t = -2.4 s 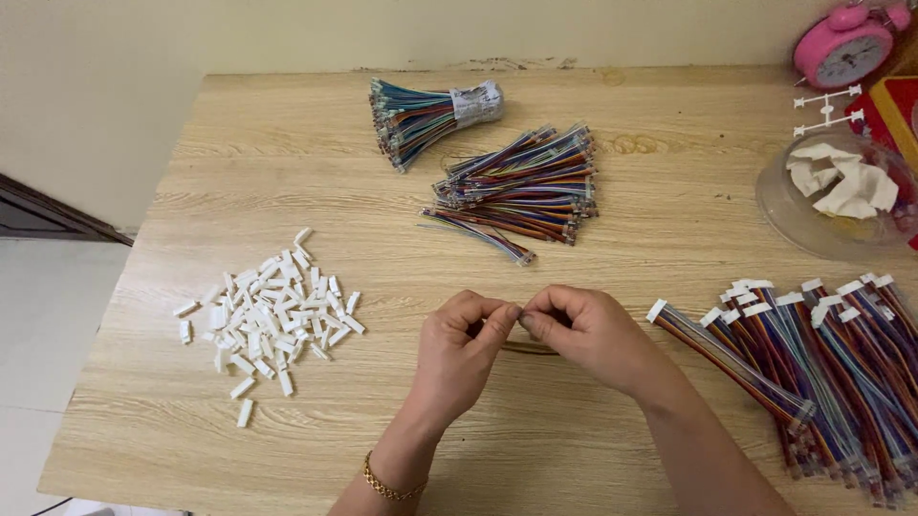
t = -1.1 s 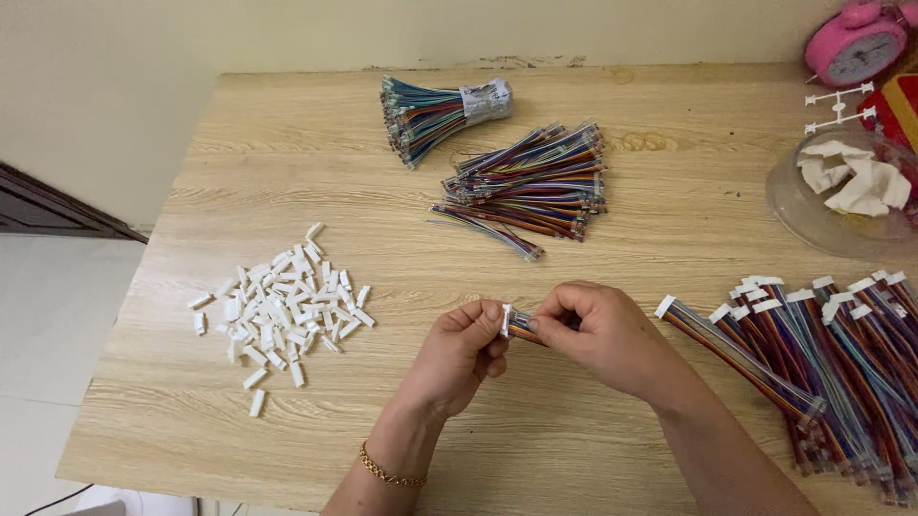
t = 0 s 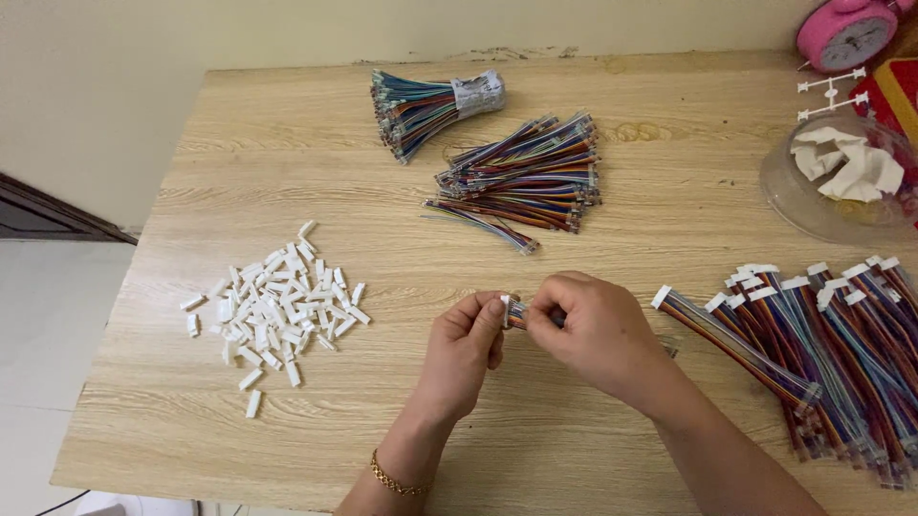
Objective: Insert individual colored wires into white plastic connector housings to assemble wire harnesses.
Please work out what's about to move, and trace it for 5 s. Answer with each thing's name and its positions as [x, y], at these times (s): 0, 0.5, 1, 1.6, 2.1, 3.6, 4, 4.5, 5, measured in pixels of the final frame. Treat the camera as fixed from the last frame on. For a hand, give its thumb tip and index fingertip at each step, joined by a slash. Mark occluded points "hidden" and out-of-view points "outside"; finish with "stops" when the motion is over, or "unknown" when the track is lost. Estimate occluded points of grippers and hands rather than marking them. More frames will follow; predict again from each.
colored wire harness with white connector: [559, 321] [560, 323] [564, 321] [564, 321] [553, 325] [551, 339] [554, 340] [563, 339] [530, 333]
left hand: [500, 301]/[514, 311] [501, 302]/[513, 316] [509, 309]/[520, 310] [515, 313]/[521, 310] [508, 304]/[520, 306] [510, 317]/[517, 321] [505, 316]/[515, 321] [517, 323]/[526, 326] [457, 318]/[463, 324]
right hand: [529, 318]/[544, 316] [534, 319]/[544, 318] [536, 316]/[545, 318] [537, 318]/[544, 313] [535, 310]/[536, 305] [528, 315]/[535, 323] [529, 323]/[529, 326] [530, 327]/[538, 332] [556, 260]/[560, 256]

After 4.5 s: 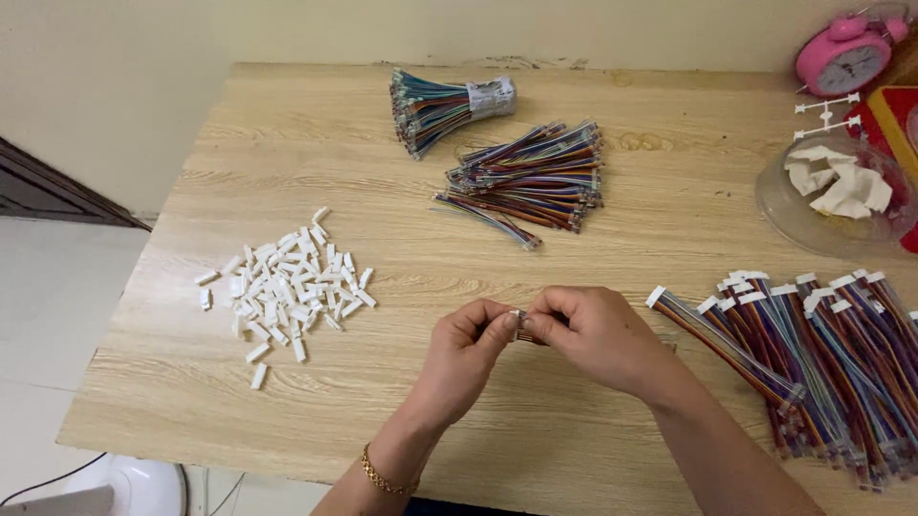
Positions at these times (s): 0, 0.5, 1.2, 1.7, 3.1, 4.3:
colored wire harness with white connector: [556, 334] [526, 329] [522, 358] [511, 355] [510, 370] [510, 370]
loose-ended colored wire set: hidden hidden [531, 150] [505, 153] [454, 223] [450, 228]
left hand: [513, 318]/[522, 322] [455, 312]/[461, 319] [463, 346]/[455, 333] [478, 354]/[473, 337] [497, 228]/[505, 229] [502, 262]/[510, 265]
right hand: [526, 322]/[533, 328] [554, 262]/[559, 259] [585, 163]/[595, 147] [550, 138]/[551, 124] [525, 238]/[528, 205] [515, 243]/[504, 243]

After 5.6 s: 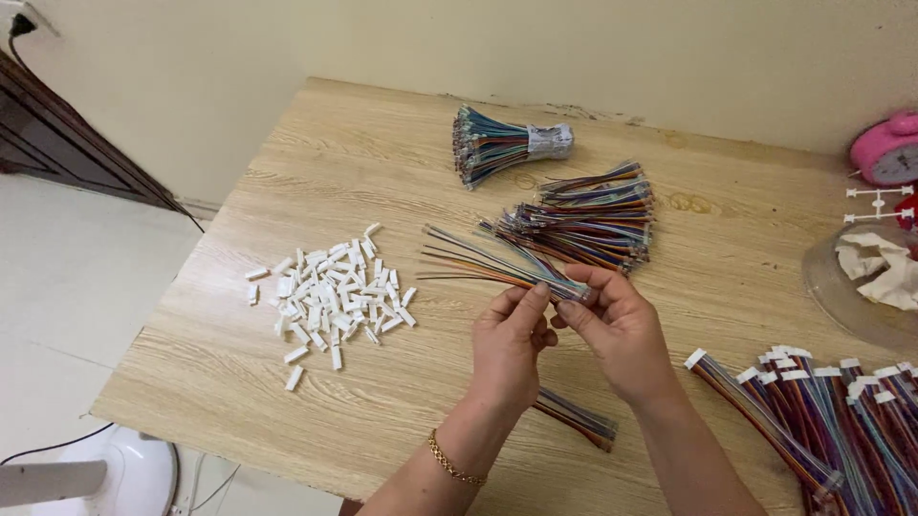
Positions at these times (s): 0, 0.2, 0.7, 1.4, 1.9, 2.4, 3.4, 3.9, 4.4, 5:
loose-ended colored wire set: [508, 268] [513, 267] [550, 297] [569, 309] [567, 301] [567, 302] [579, 313] [551, 313] [547, 308] [562, 325]
left hand: [539, 288]/[543, 296] [517, 273]/[517, 288] [483, 272]/[487, 286] [527, 299]/[534, 313] [534, 300]/[539, 311] [537, 305]/[544, 312] [524, 305]/[539, 309] [517, 310]/[526, 313] [502, 309]/[508, 311] [398, 320]/[405, 316]
right hand: [565, 304]/[566, 273] [567, 307]/[571, 273] [606, 323]/[613, 283] [545, 313]/[543, 293] [552, 321]/[546, 322] [558, 319]/[553, 326] [560, 330]/[558, 338] [540, 322]/[535, 326] [530, 325]/[525, 325] [529, 339]/[525, 341]

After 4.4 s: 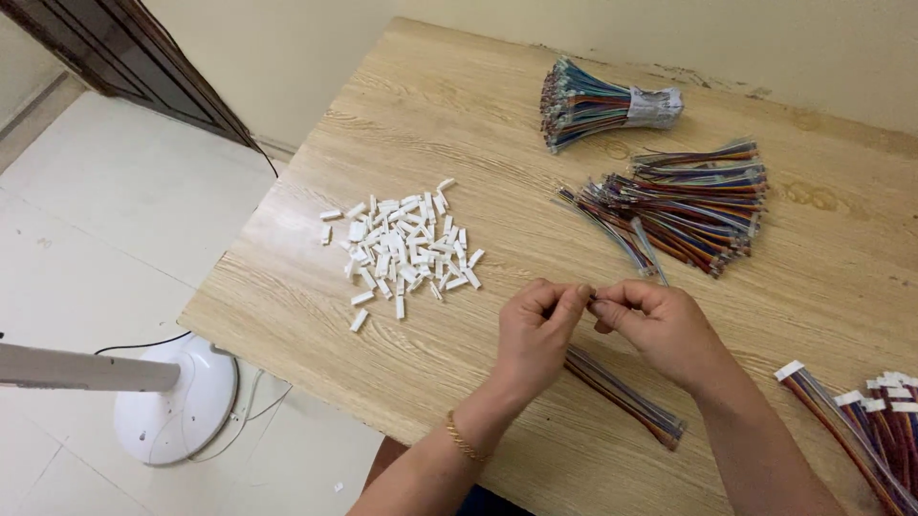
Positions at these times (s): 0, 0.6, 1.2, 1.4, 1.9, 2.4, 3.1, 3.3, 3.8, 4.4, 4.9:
loose-ended colored wire set: [625, 292] [639, 313] [661, 322] [665, 328] [669, 334] [678, 336] [682, 342] [684, 344] [686, 347] stops
white plastic connector housing: hidden hidden [569, 308] [576, 318] [566, 309] [576, 315] [578, 320] stops
left hand: [577, 288]/[582, 291] [463, 284]/[471, 281] [569, 319]/[571, 306] [567, 326]/[574, 302] [560, 305]/[570, 298] [567, 305]/[582, 301] [573, 316]/[584, 309] stops
right hand: [602, 308]/[595, 307] [599, 322]/[594, 324] [620, 331]/[612, 334] [621, 333]/[614, 337] [614, 344]/[611, 340] [608, 346]/[622, 350] stops

